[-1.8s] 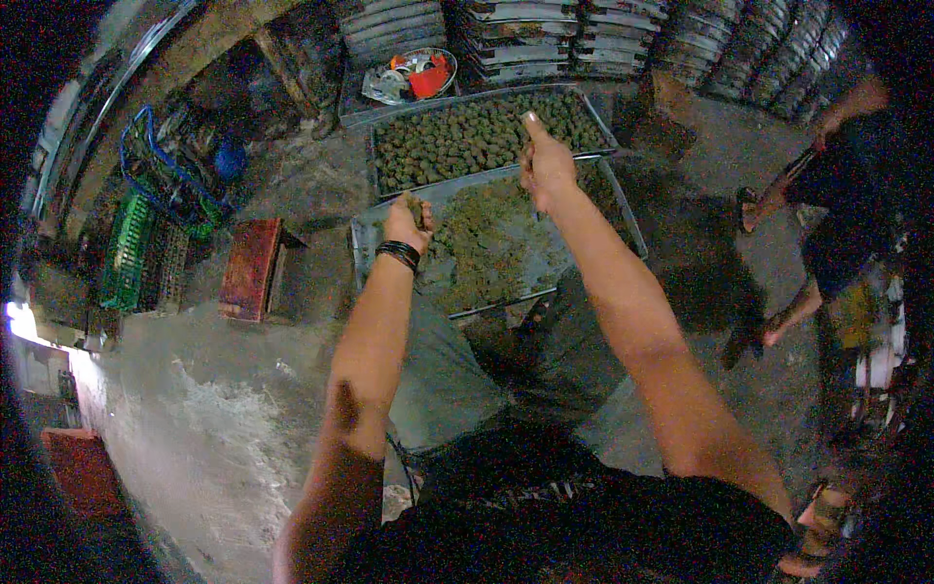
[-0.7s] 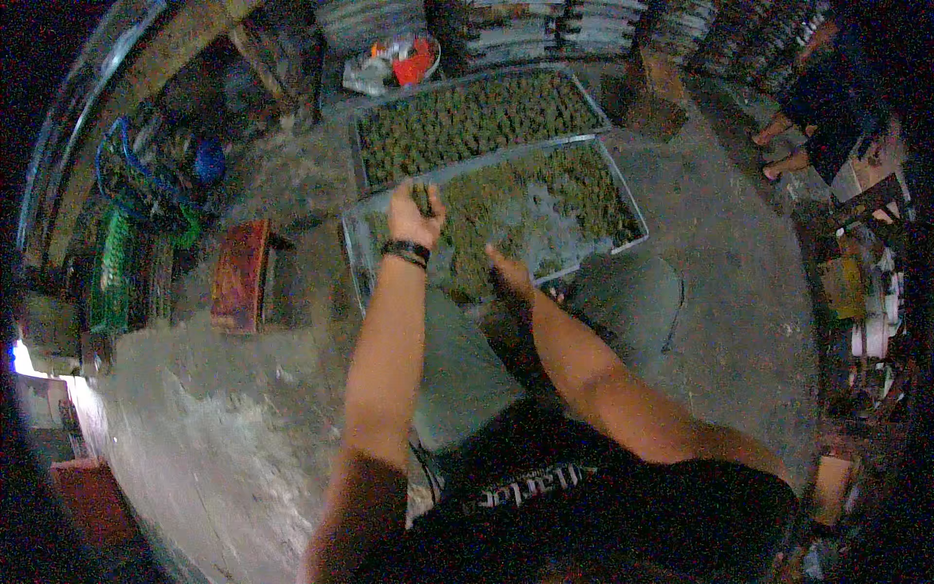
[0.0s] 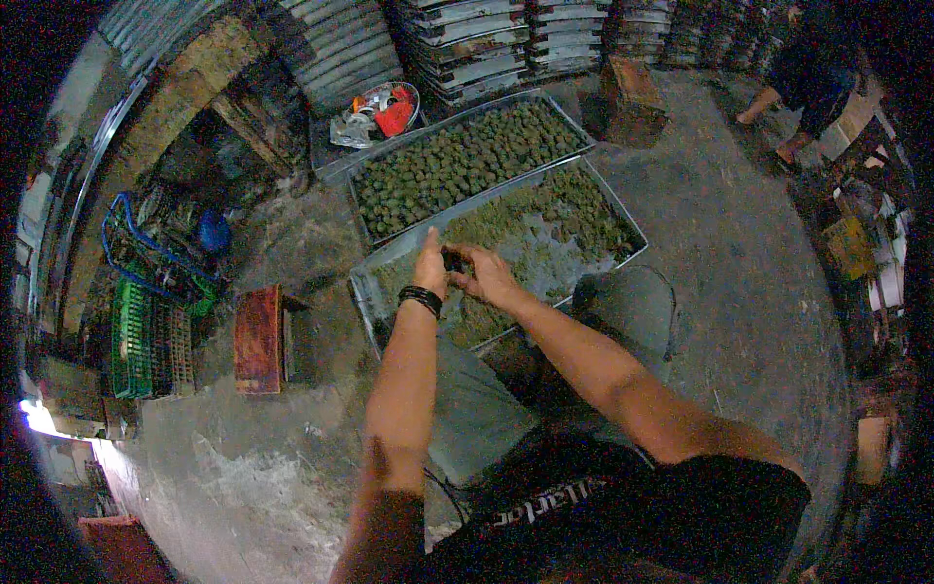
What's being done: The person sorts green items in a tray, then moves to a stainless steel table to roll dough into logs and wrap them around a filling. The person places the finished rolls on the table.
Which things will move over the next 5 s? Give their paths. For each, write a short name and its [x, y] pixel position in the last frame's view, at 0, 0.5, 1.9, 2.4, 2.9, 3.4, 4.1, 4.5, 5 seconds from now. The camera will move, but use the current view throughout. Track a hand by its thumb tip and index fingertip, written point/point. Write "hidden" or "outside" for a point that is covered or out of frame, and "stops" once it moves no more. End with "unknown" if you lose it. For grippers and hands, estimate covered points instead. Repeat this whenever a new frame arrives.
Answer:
green filling lump: [448, 258] [455, 264] [457, 270] [432, 268] [427, 263] [434, 257] [431, 262] [423, 265] [424, 258]
green filling lump: [461, 263] [479, 252] [478, 251] [485, 262] [473, 258] [481, 255] [482, 259] [466, 254] hidden
left hand: [435, 230]/[455, 245] [464, 250]/[459, 253] [463, 246]/[458, 259] [436, 245]/[434, 246] [430, 245]/[432, 244] [436, 239]/[438, 239] [429, 240]/[434, 241] [423, 244]/[428, 246] [419, 235]/[429, 245]
right hand: [449, 275]/[449, 254] [460, 258]/[465, 245] [464, 257]/[464, 240] [475, 237]/[475, 243] [469, 229]/[466, 237] [472, 226]/[471, 240] [470, 231]/[472, 244] [456, 228]/[458, 239] [506, 168]/[498, 170]

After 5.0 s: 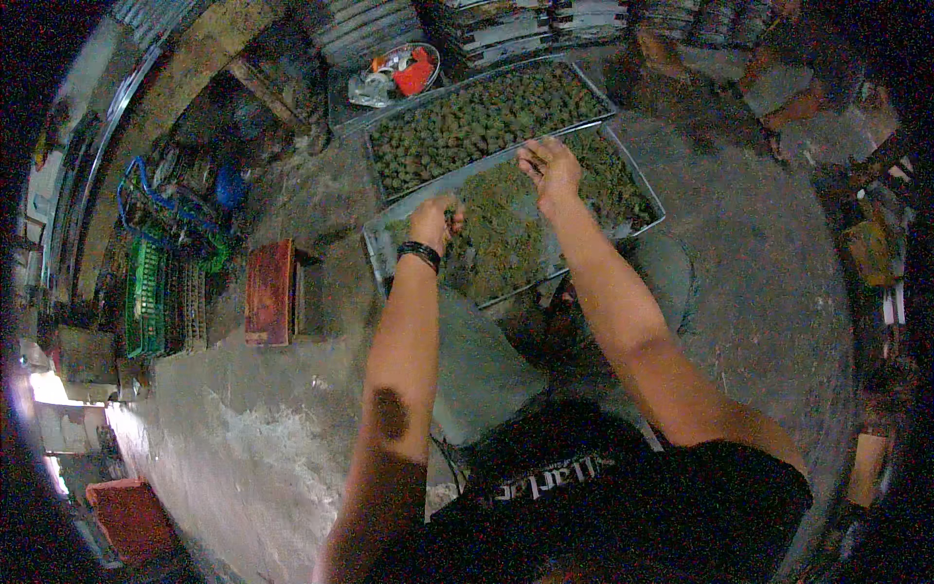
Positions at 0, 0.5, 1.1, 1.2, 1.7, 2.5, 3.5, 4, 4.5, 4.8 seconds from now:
left hand: [447, 196]/[457, 206] [445, 173]/[485, 164] [441, 174]/[456, 170] [419, 179]/[434, 169] [441, 193]/[473, 203] [500, 370]/[520, 376] [738, 79]/[731, 103] [847, 119]/[839, 131] [844, 102]/[837, 109] unknown
right hand: [543, 137]/[533, 138] [463, 196]/[467, 163] [546, 52]/[541, 60] [552, 89]/[539, 99] [552, 120]/[549, 122] [536, 317]/[539, 284] [738, 484]/[731, 490] [820, 425]/[814, 432] [892, 383]/[880, 385] unknown

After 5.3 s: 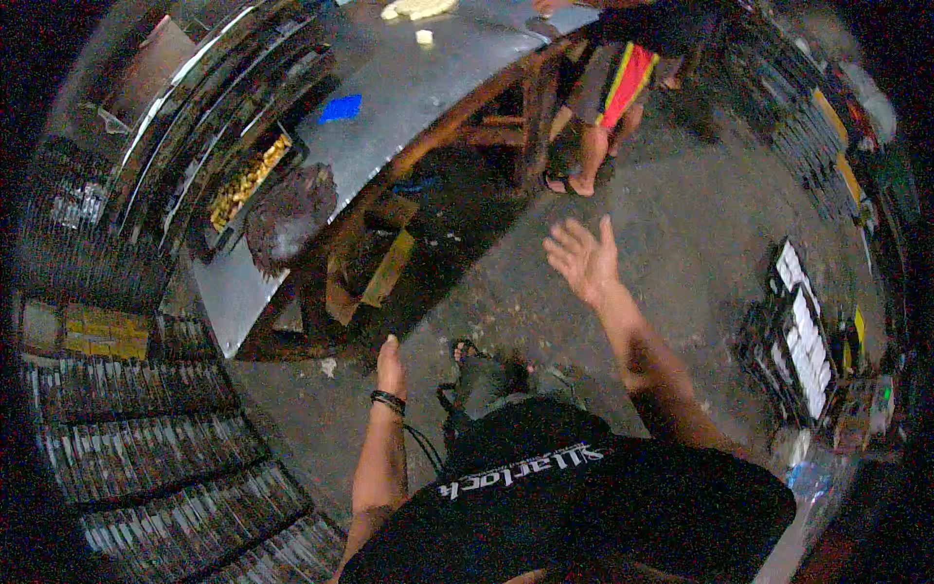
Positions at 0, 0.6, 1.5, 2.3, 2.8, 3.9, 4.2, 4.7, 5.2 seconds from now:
left hand: [391, 331]/[390, 328] [381, 140]/[349, 137] [377, 147]/[345, 143] [420, 139]/[386, 149] [413, 178]/[375, 177] [375, 149]/[358, 144] [373, 153]/[357, 147] [358, 176]/[344, 172] [526, 343]/[523, 357]
right hand: [607, 219]/[565, 224] [479, 50]/[496, 27] [509, 148]/[502, 134] [479, 51]/[484, 29] [479, 56]/[487, 35] [463, 123]/[474, 98] [428, 141]/[427, 121] [412, 154]/[401, 146] [391, 130]/[385, 137]

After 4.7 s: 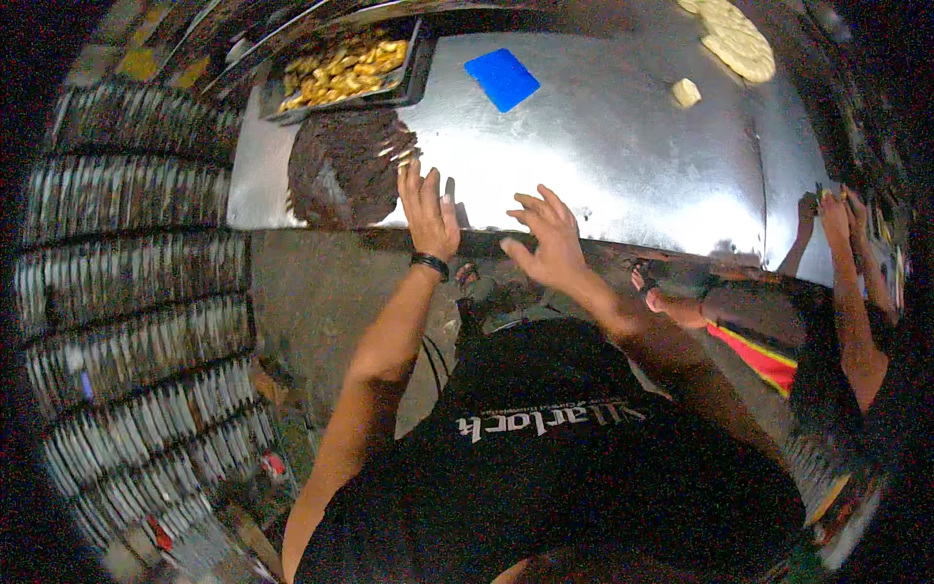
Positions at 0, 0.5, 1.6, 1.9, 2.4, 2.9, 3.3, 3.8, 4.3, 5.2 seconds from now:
pale dough piece: [686, 93] [686, 93] [686, 93] [686, 93] [686, 93] [654, 65] [425, 93] [340, 259] [411, 218] [509, 170]
left hand: [446, 196]/[438, 173] [458, 394]/[449, 394] [426, 395]/[423, 393] [406, 303]/[405, 292] [498, 184]/[489, 165] [497, 170]/[488, 158] [379, 89]/[414, 103] [285, 224]/[318, 255] [367, 167]/[395, 168] [530, 175]/[507, 141]
right hand: [513, 242]/[517, 215] [529, 182]/[522, 171] [403, 312]/[410, 303] [503, 225]/[499, 203] [705, 89]/[709, 89] [644, 78]/[647, 66] [428, 102]/[438, 100] [363, 207]/[386, 231] [448, 88]/[459, 37] [374, 143]/[355, 142]

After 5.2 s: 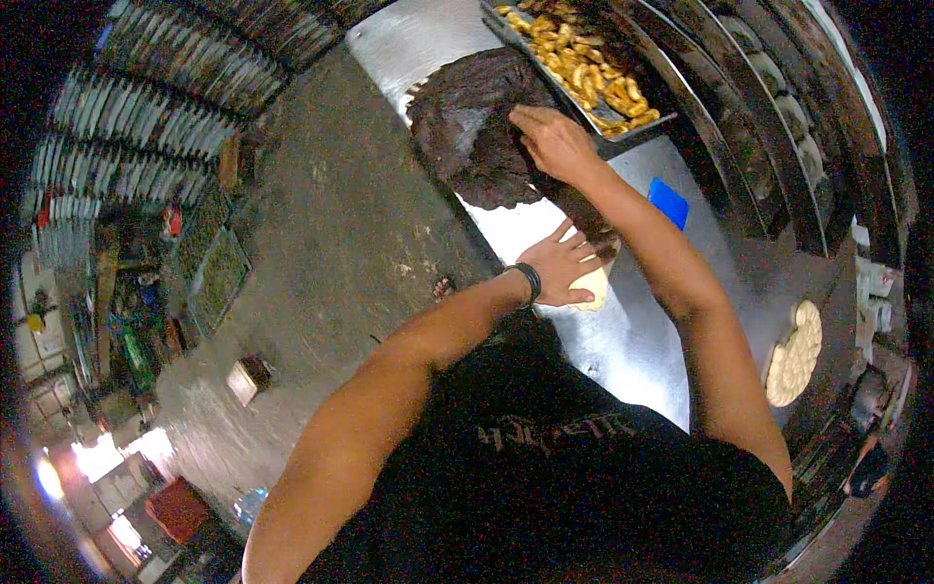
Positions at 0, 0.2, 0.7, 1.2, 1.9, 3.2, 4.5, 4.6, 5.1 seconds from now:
pale dough piece: [590, 288] [585, 293] [590, 267] [590, 267] [590, 267] [588, 277] [596, 273] [591, 277] [588, 286]
small lump of chocolate filling: hidden hidden [612, 212] [604, 249] [604, 249] hidden hidden hidden hidden
yellow banana slice: hidden hidden hidden hidden [605, 81] [596, 234] hidden hidden hidden
left hand: [593, 296]/[608, 254] [595, 294]/[612, 251] [542, 352]/[581, 320] [548, 279]/[561, 270] [549, 230]/[555, 220] [587, 238]/[587, 218] [569, 332]/[589, 292] [562, 343]/[579, 297] [560, 354]/[576, 305]
right hand: [529, 137]/[518, 118] [526, 131]/[519, 124] [623, 238]/[625, 213] [597, 296]/[600, 284] [616, 106]/[610, 92] [600, 250]/[605, 221] [583, 319]/[592, 292] [581, 324]/[588, 294] [569, 334]/[581, 303]

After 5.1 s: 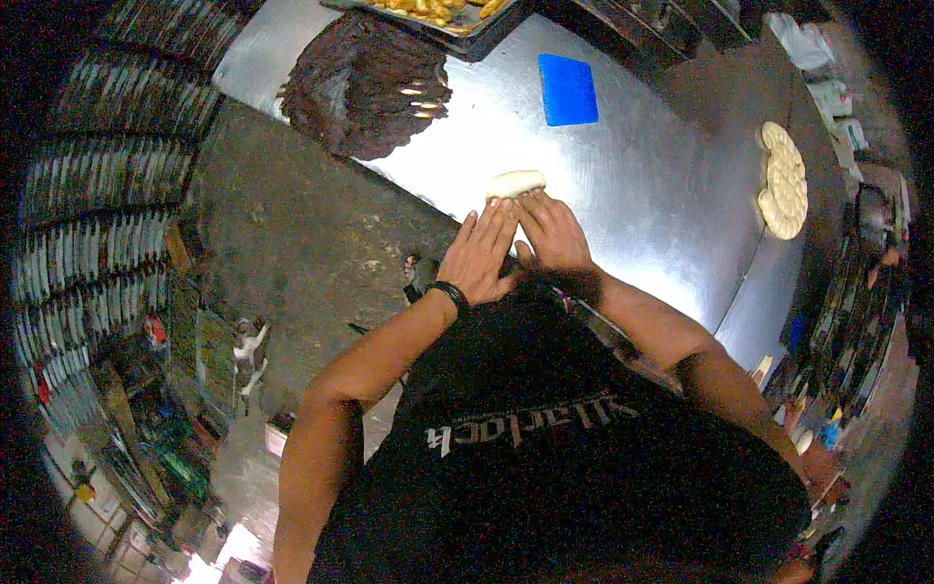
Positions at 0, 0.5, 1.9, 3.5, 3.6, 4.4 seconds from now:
pale dough piece: [515, 184] [515, 184] hidden [642, 111] stops
pale dough piece: hidden hidden hidden [763, 197] [764, 199] outside
left hand: [523, 266]/[514, 209] [515, 261]/[511, 214] [413, 230]/[406, 209] [464, 160]/[469, 143] [465, 159]/[470, 142] outside
right hand: [522, 242]/[518, 205] [527, 233]/[516, 204] [483, 142]/[490, 103] [747, 206]/[755, 198] [748, 206]/[755, 200] outside

